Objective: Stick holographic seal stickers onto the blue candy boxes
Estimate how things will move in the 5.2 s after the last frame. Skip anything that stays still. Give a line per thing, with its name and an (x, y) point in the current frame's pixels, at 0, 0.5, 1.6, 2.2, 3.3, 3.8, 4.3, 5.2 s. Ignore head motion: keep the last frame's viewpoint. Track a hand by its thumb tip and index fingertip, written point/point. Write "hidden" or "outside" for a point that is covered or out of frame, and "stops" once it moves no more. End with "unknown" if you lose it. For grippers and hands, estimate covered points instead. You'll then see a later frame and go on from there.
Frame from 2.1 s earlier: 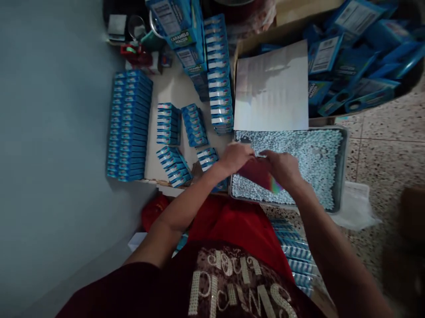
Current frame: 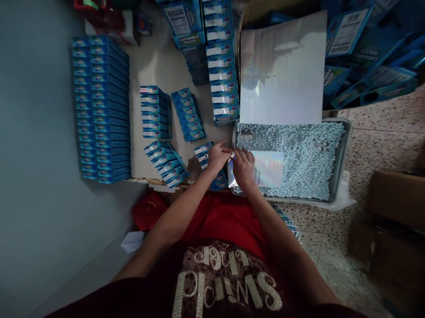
small holographic sticker sheet: (256, 169) (255, 166) (255, 159) stops
holographic seal sticker: hidden hidden (216, 177) (208, 186) (208, 180) stops
holographic seal sticker: hidden hidden (218, 197) (211, 201) (218, 197) (212, 204) (206, 194) (209, 187)
left hand: (231, 155)/(229, 141) (229, 153)/(230, 141) (208, 149)/(211, 156) (204, 185)/(201, 186) unknown
right hand: (235, 159)/(232, 149) (233, 161)/(231, 155) (219, 176)/(225, 180) (211, 184)/(215, 185) (213, 176)/(224, 180) (209, 191)/(220, 188) (216, 187)/(220, 183) (209, 175)/(212, 166)

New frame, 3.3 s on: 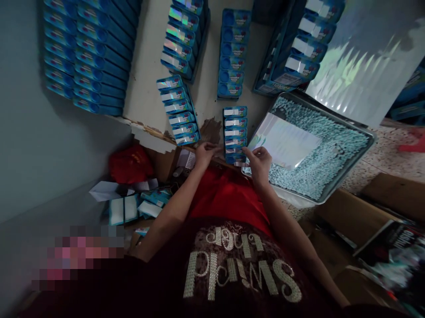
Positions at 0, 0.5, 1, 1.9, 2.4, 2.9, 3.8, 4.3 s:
holographic seal sticker: (246, 170) (242, 177) (228, 164) (236, 158) hidden hidden hidden hidden
holographic seal sticker: hidden hidden hidden hidden hidden hidden (256, 93) (227, 35)
right hand: (243, 146)/(252, 155) (238, 161)/(246, 161) (237, 160)/(243, 157) (244, 144)/(245, 135) (305, 145)/(304, 140) (285, 129)/(286, 118) (277, 80)/(275, 92) (236, 2)/(237, 30)

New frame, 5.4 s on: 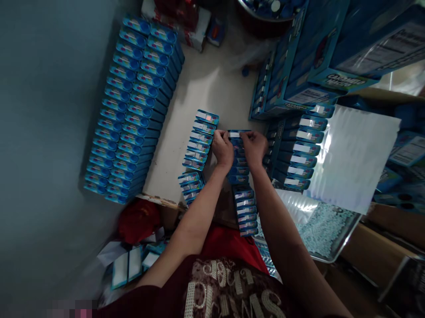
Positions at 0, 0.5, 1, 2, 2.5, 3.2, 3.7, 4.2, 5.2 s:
small holographic sticker sheet: (292, 208) (292, 208) (292, 208) (292, 208) (292, 208) (293, 209) (288, 211) (293, 217) (295, 214)
right hand: (241, 132)/(243, 136) (245, 131)/(253, 135) (261, 133)/(258, 143) (242, 140)/(250, 138) (248, 142)/(256, 136) (307, 210)/(305, 199) (293, 216)/(290, 207) (296, 215)/(294, 207) (296, 231)/(294, 227)

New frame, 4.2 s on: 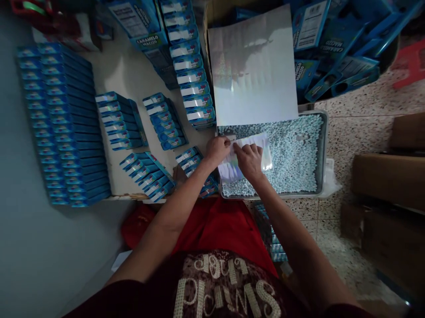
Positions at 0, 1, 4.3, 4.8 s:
holographic seal sticker: hidden (197, 152) (160, 118) (160, 118)
holographic seal sticker: hidden (210, 164) (163, 128) (164, 127)
left hand: (228, 143)/(231, 145) (181, 147)/(192, 154) unknown
right hand: (235, 152)/(234, 146) (194, 152)/(204, 153) (164, 125)/(166, 117) (248, 144)/(248, 135)

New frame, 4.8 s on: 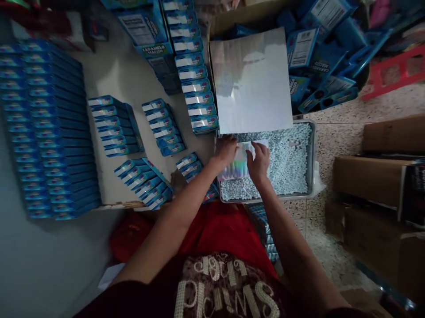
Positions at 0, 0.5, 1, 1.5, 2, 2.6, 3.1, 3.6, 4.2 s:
holographic seal sticker: hidden hidden hidden (217, 162) (170, 160) (151, 142) (152, 143) (157, 142) (147, 144)
holographic seal sticker: hidden hidden hidden hidden (183, 175) (161, 156) (161, 157) (160, 158) (158, 159)
left hand: (237, 147)/(238, 147) (237, 147)/(239, 149) (238, 145)/(240, 147) (203, 154)/(215, 159) (160, 156)/(170, 161) (144, 142)/(146, 146) (145, 142)/(147, 146) (150, 145)/(149, 150) (148, 161)/(153, 165)
right hand: (248, 150)/(247, 142) (245, 158)/(240, 151) (252, 165)/(251, 167) (224, 163)/(230, 164) (168, 159)/(180, 160) (153, 137)/(160, 141) (154, 138)/(161, 142) (163, 135)/(172, 134) (150, 143)/(166, 144)

